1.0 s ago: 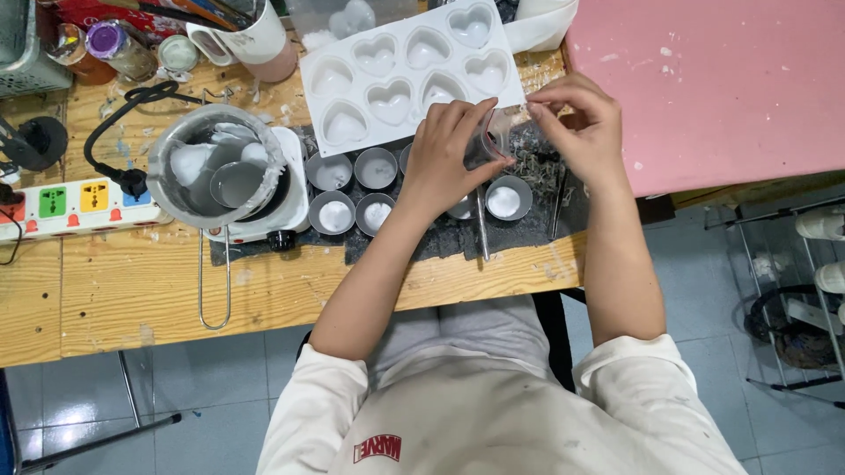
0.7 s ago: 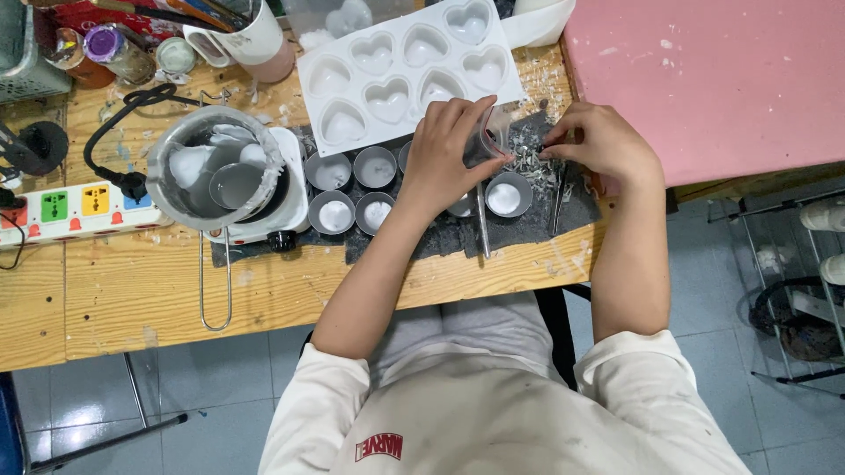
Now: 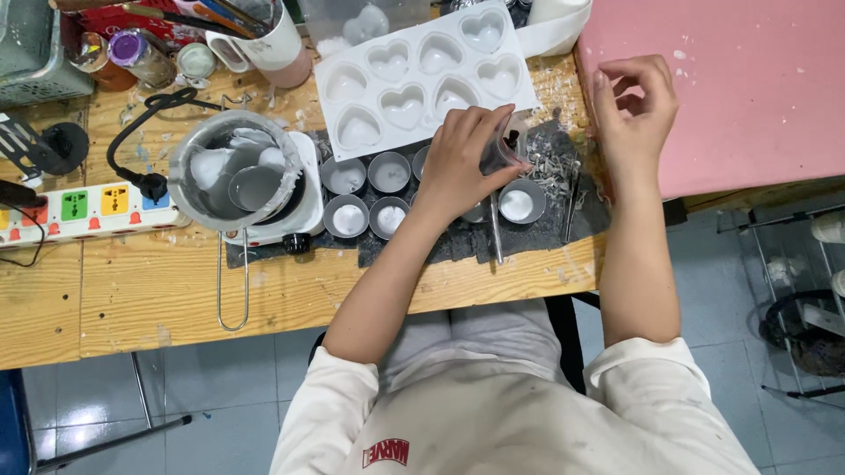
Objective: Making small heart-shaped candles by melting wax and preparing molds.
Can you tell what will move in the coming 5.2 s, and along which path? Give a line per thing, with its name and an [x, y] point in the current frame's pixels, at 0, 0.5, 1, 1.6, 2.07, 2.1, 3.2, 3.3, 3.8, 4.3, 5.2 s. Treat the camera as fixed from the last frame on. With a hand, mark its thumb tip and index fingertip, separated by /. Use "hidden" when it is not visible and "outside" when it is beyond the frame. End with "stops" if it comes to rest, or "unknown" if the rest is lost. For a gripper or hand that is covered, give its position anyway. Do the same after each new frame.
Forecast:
small clear zip bag: [506, 145] [501, 141] [502, 141] [484, 135] [506, 142] stops
left hand: [520, 172]/[509, 103] [529, 167]/[518, 103] [529, 170]/[512, 96] [521, 149]/[476, 78] [521, 168]/[508, 101] [519, 171]/[508, 101] [525, 164]/[509, 100] [524, 161]/[507, 98] [526, 159]/[510, 91] [525, 162]/[511, 86] [529, 161]/[507, 82]
right hand: [594, 76]/[600, 80] [546, 102]/[554, 97] [558, 98]/[557, 89] [579, 139]/[577, 132] [530, 135]/[528, 121] [525, 141]/[522, 126] [545, 111]/[549, 104] [580, 89]/[583, 82] [561, 98]/[561, 87] [557, 102]/[554, 92] [577, 134]/[586, 128]

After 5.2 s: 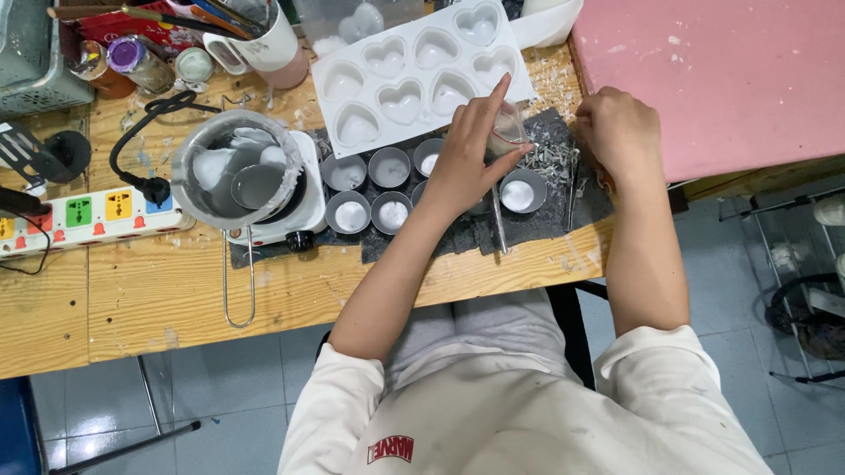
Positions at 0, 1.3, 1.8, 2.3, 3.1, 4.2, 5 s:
small clear zip bag: [507, 131] [508, 134] [510, 135] [508, 136] [497, 125] [490, 140] [490, 139]
left hand: [530, 154]/[506, 75] [533, 159]/[505, 78] [535, 159]/[508, 78] [533, 159]/[507, 80] [526, 152]/[480, 67] [485, 124]/[486, 109] [484, 123]/[485, 105]
right hand: [577, 127]/[586, 120] [588, 145]/[594, 131] [591, 133]/[590, 114] [605, 192]/[604, 179] [524, 126]/[523, 110] [514, 121]/[513, 118] [510, 121]/[509, 113]

